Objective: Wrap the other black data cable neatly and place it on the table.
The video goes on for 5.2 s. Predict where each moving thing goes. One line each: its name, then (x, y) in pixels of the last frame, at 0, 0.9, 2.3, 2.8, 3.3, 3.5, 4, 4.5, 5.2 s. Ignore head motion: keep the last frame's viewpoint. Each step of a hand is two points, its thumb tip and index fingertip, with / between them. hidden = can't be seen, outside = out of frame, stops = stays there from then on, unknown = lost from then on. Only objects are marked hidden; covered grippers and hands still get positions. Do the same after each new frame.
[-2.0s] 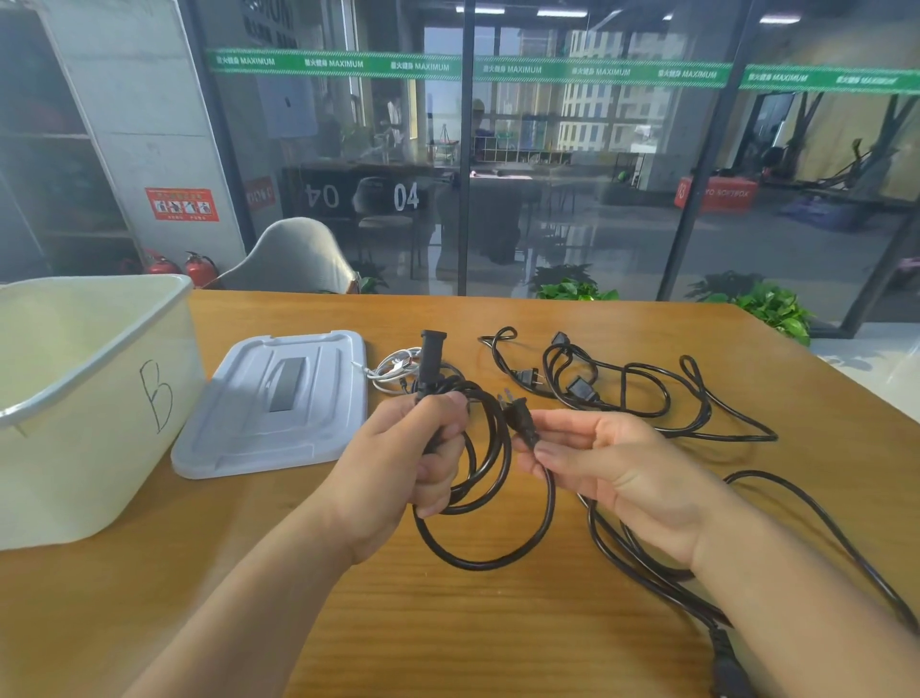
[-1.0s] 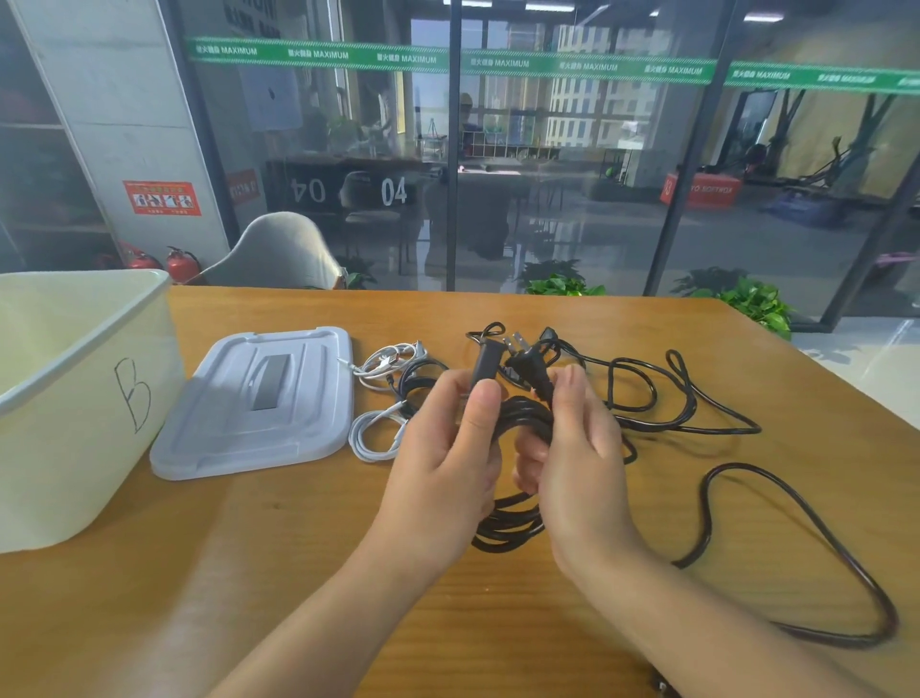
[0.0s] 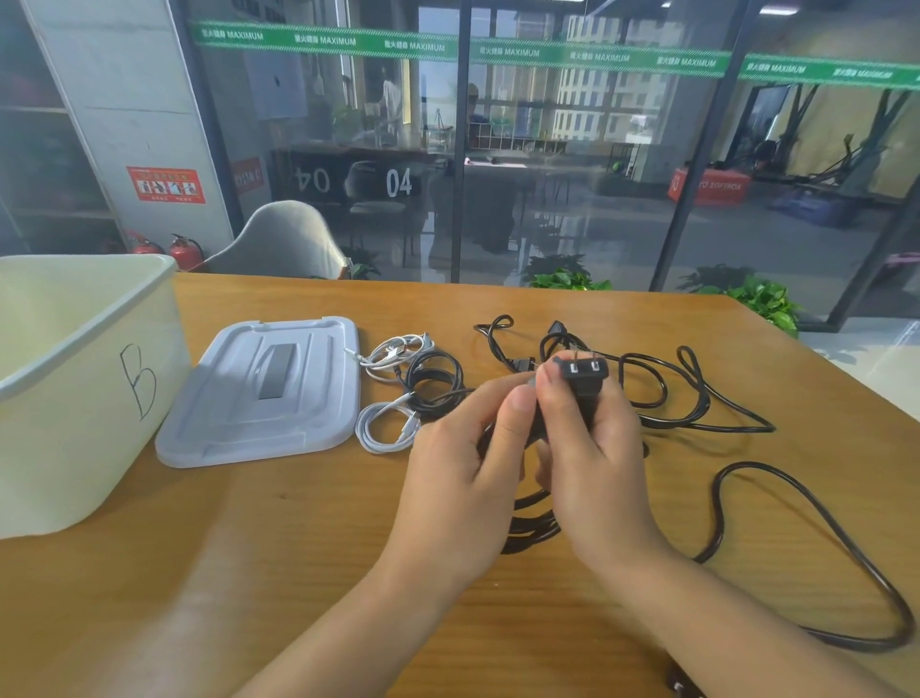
black power cable: (529, 461) (481, 433) (489, 442) (482, 438) (498, 450) (500, 451) (501, 458) (519, 452) (520, 453)
left hand: (518, 386)/(556, 378) (449, 354)/(466, 334) (464, 372)/(475, 356) (460, 371)/(477, 352) (494, 386)/(510, 366) (476, 378)/(498, 363) (483, 378)/(498, 356) (500, 392)/(508, 373) (487, 394)/(490, 376)
right hand: (545, 364)/(530, 383) (520, 417)/(527, 462) (593, 359)/(576, 381) (567, 385)/(537, 386) (538, 409)/(522, 392) (527, 395)/(478, 424) (503, 471)/(487, 444) (494, 427)/(509, 392) (551, 375)/(508, 390)

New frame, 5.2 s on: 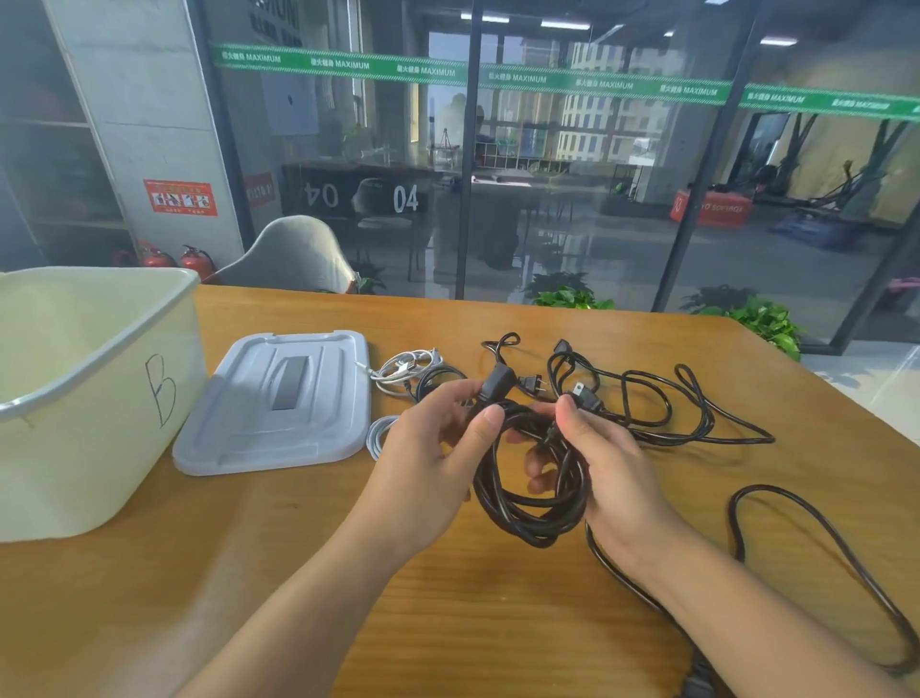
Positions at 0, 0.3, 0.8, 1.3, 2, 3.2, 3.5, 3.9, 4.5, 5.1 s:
black power cable: (529, 468) (526, 467) (540, 455) (534, 459) (523, 488) (518, 476) (520, 471) (508, 485) (502, 491) (435, 504)
left hand: (499, 410)/(501, 393) (462, 395)/(498, 400) (502, 455)/(538, 443) (535, 456)/(515, 420) (532, 476)/(516, 414) (485, 402)/(492, 411) (483, 401)/(492, 409) (500, 452)/(490, 430) (515, 501)/(473, 408) (438, 560)/(394, 446)
right hand: (559, 393)/(518, 406) (550, 404)/(529, 408) (573, 389)/(554, 398) (554, 400)/(542, 412) (554, 399)/(516, 415) (561, 392)/(533, 420) (573, 390)/(548, 407) (519, 436)/(521, 389) (520, 574)/(503, 426) (442, 570)/(442, 445)

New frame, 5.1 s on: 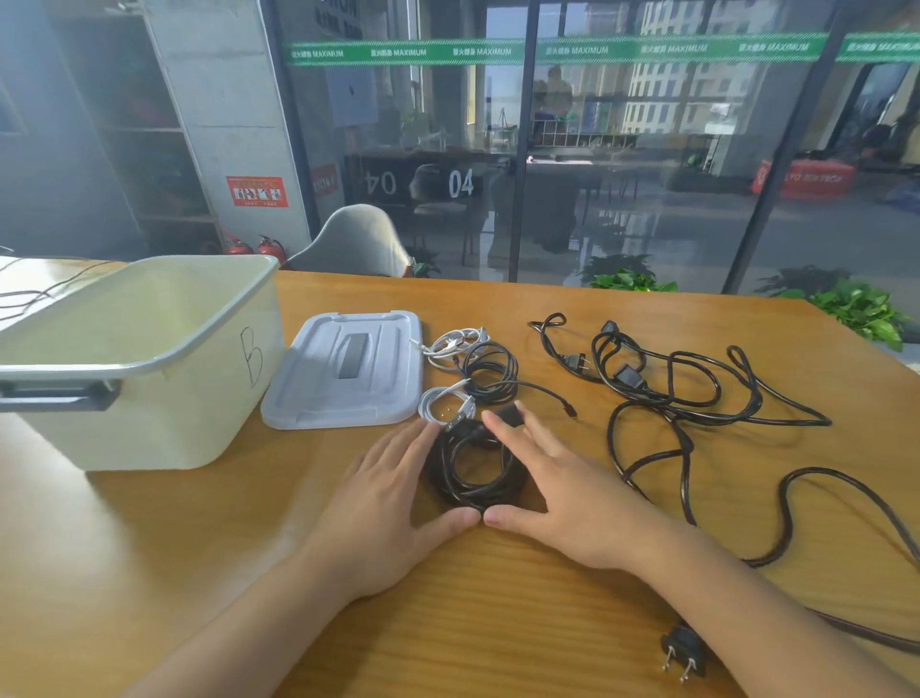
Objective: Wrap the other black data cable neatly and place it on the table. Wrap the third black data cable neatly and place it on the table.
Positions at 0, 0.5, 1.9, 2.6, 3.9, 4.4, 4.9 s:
black power cable: (476, 461) (460, 423) (474, 394) stops
black power cable: (644, 368) (644, 368) (644, 368) (644, 368) (593, 403) (608, 485) (598, 478)
left hand: (476, 507)/(441, 411) (456, 450)/(420, 377) (488, 448)/(477, 391) (596, 463)/(592, 402) (533, 428)/(550, 371) (582, 445)/(604, 440) (577, 451)/(587, 418)
right hand: (481, 518)/(483, 411) (468, 458)/(486, 383) (507, 428)/(500, 397) (619, 422)/(630, 382) (658, 385)/(635, 362) (615, 450)/(611, 408) (610, 453)/(605, 449)

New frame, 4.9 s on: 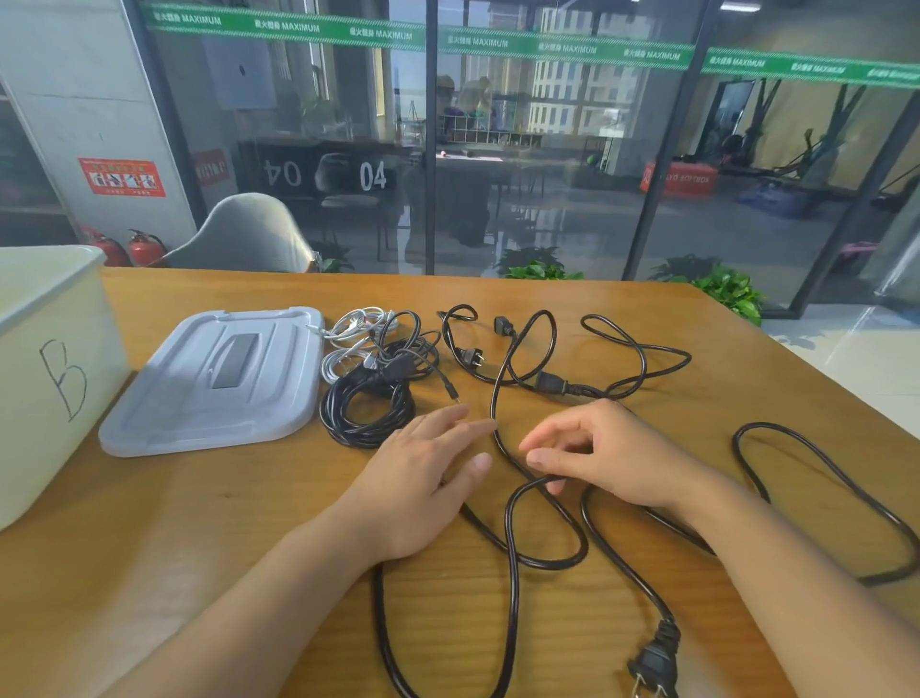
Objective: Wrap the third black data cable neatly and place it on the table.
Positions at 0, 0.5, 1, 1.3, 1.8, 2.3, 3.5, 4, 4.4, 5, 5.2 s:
black power cable: (510, 496) (510, 496) (510, 496) (500, 502) (502, 504) (494, 477) (507, 485) (474, 448) (437, 451) (406, 424) (396, 443)
black power cable: (658, 518) (648, 511) (640, 506) (651, 464) (656, 459) (626, 488) (635, 499) (664, 466) stops
left hand: (488, 455)/(498, 416) (496, 473)/(510, 443) (485, 434)/(484, 407) (452, 414)/(462, 405) (453, 431)/(472, 425) (406, 392)/(425, 384) (449, 420)/(461, 418) (433, 365)/(460, 382) (421, 347)/(479, 379) (395, 331)/(466, 362) (370, 313)/(445, 351)
right hand: (523, 453)/(518, 449) (576, 394)/(570, 374) (560, 386)/(554, 381) (506, 445)/(505, 448) (509, 467)/(508, 454) (563, 379)/(561, 370) (530, 422)/(522, 391) (477, 368)/(453, 392) (441, 393)/(414, 417) (419, 423)/(425, 454) (417, 455)/(424, 486)

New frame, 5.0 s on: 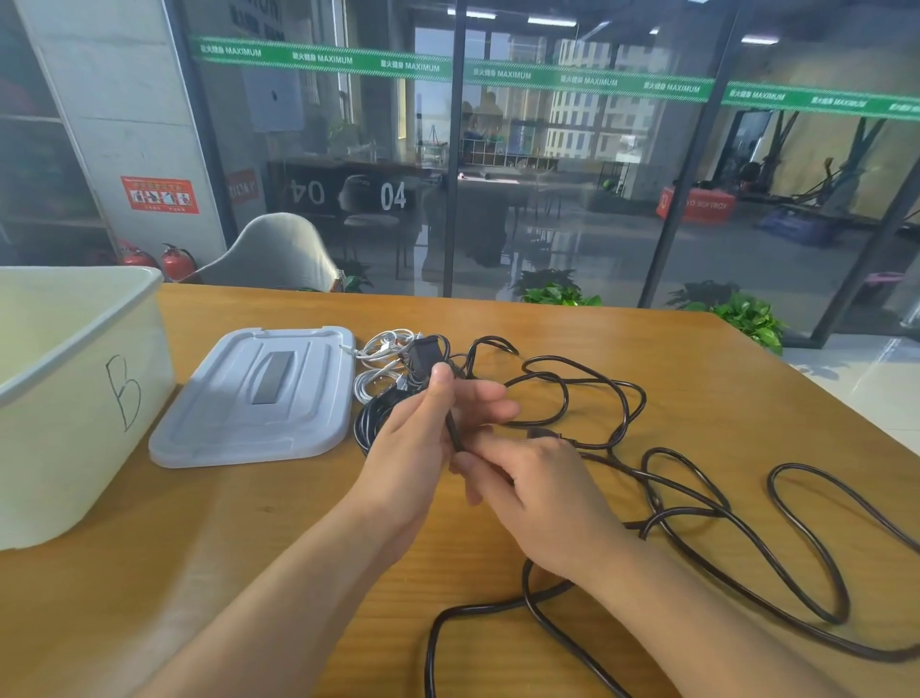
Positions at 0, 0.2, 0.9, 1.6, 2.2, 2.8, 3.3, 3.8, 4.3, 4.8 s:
black power cable: (463, 453) (452, 470) (487, 477) (513, 487) (473, 489) (474, 478) (512, 464) (512, 457) (502, 455) (454, 455)
left hand: (440, 360)/(504, 391) (418, 342)/(488, 381) (451, 347)/(486, 424) (475, 392)/(531, 437) (452, 374)/(501, 404) (479, 384)/(478, 440) (505, 421)/(502, 492) (520, 424)/(545, 492) (496, 388)/(504, 448) (442, 373)/(453, 422)
right hand: (459, 449)/(462, 478) (454, 479)/(458, 509) (547, 436)/(564, 475) (521, 406)/(509, 453) (456, 442)/(462, 519) (486, 470)/(548, 491) (547, 435)/(563, 442) (550, 397)/(548, 444) (507, 433)/(493, 422) (463, 468)/(450, 515)

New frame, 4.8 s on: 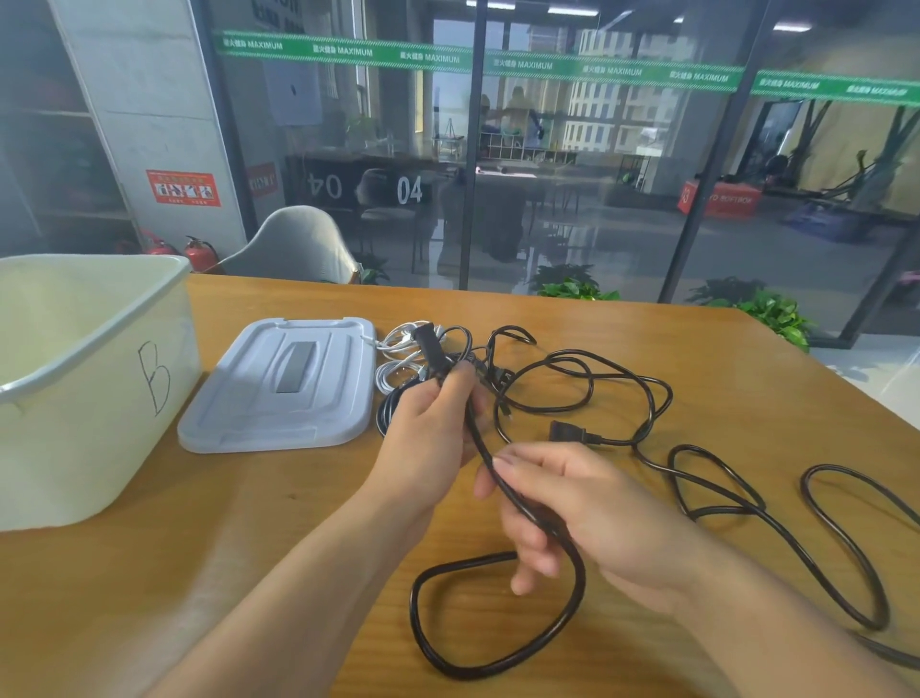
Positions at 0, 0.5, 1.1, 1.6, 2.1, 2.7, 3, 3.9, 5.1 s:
black power cable: (482, 446) (470, 446) (537, 447) (559, 450) (522, 435) (497, 419) (477, 435) (510, 462) (516, 453)
left hand: (469, 363)/(480, 414) (478, 353)/(485, 404) (537, 393)/(503, 448) (586, 466)/(560, 521) (535, 394)/(529, 458) (504, 376)/(501, 430) (498, 362)/(499, 410) (537, 481)/(493, 518) (551, 458)/(523, 496)
right hand: (492, 459)/(479, 506) (476, 469)/(473, 525) (593, 464)/(621, 500) (578, 385)/(585, 435) (547, 413)/(546, 466) (512, 447)/(521, 498) (480, 512)/(490, 561) (610, 398)/(623, 427) (565, 389)/(548, 422)

